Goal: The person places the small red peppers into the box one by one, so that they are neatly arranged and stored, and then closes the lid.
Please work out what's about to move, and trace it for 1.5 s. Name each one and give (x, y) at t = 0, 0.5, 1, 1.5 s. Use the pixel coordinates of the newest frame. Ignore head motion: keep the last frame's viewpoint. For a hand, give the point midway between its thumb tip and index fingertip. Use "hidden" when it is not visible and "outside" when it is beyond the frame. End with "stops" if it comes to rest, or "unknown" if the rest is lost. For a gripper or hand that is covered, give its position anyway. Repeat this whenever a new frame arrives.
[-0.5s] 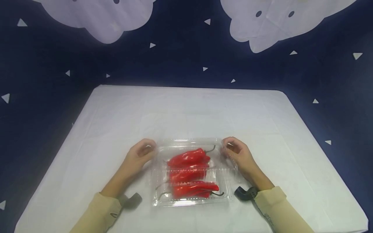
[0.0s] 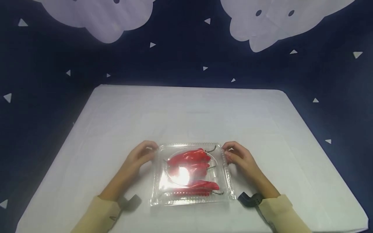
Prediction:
left hand: (157, 151) (158, 154) (152, 169) (155, 185)
right hand: (225, 151) (237, 174) (232, 180) (234, 181)

